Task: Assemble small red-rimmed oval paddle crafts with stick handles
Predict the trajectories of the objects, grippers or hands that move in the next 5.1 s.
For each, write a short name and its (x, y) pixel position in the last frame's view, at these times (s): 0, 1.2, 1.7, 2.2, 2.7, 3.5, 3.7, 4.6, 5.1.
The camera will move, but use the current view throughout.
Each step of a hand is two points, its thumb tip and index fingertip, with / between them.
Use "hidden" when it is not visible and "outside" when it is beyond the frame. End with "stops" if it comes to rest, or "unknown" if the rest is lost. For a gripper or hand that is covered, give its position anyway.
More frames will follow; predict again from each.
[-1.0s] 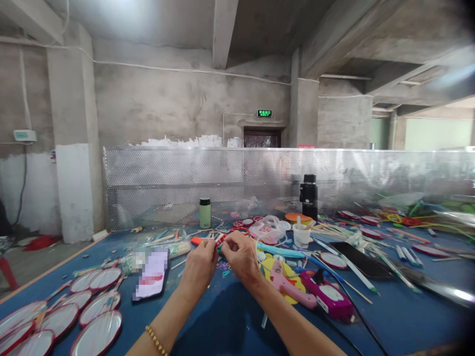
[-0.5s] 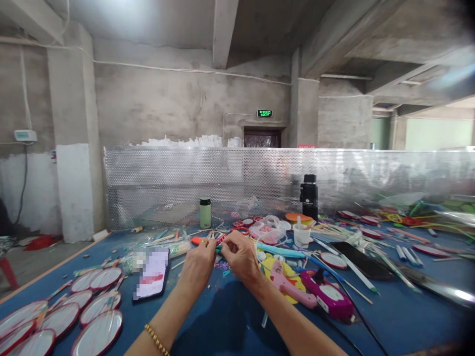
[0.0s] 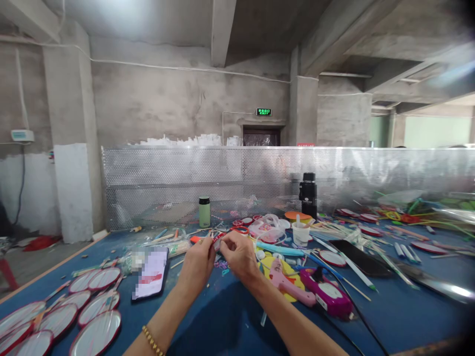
small red-rimmed oval paddle head: (217, 242) (221, 255) stops
left hand: (211, 246)/(214, 252) (216, 253)/(215, 257) stops
right hand: (222, 243)/(221, 249) (230, 236)/(226, 239) (225, 243)/(225, 249) (227, 245)/(225, 250) (225, 245)/(225, 247) (225, 243)/(226, 248) (225, 244)/(226, 247) (225, 245)/(224, 246) (226, 239)/(226, 244)

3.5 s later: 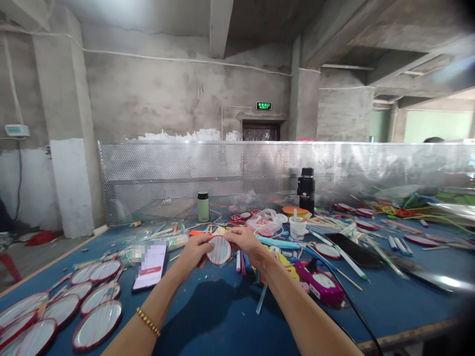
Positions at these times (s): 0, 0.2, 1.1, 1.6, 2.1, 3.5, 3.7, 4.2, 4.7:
small red-rimmed oval paddle head: (219, 250) (219, 251) (219, 251) (218, 251) (208, 264) hidden (212, 272) stops
left hand: (215, 247)/(214, 250) (215, 248)/(214, 250) (216, 248)/(215, 250) (214, 248)/(212, 251) (205, 265)/(204, 270) unknown
right hand: (222, 237)/(223, 241) (222, 238)/(224, 241) (223, 238)/(222, 239) (224, 233)/(224, 237) (238, 224)/(235, 228) (236, 236)/(235, 238) (228, 235)/(230, 232) (224, 235)/(226, 229) (227, 239)/(228, 233)

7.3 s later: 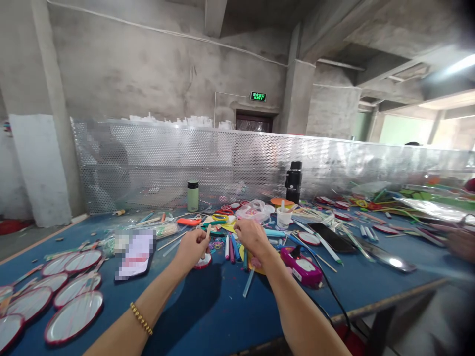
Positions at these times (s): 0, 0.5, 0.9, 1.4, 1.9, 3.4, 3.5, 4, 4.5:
flat wooden handle stick: (208, 233) (209, 235) (209, 237) (209, 234) (208, 233) (206, 238) (206, 241) (210, 243) (211, 243)
blue marker pen: (236, 248) (236, 248) hidden hidden hidden (228, 218) (236, 221) (232, 228) (232, 228)
left hand: (210, 238)/(209, 246) (213, 239)/(210, 248) (212, 240)/(209, 249) (210, 239)/(209, 247) (209, 239)/(208, 246) (212, 237)/(208, 237) (213, 236)/(209, 239) (215, 238)/(215, 243) (215, 238)/(215, 244)
right hand: (238, 230)/(235, 232) (242, 241)/(238, 243) (238, 253)/(228, 255) (230, 253)/(225, 255) (231, 247)/(224, 249) (224, 224)/(225, 217) (226, 218)/(229, 218) (222, 221)/(221, 228) (221, 222)/(221, 230)

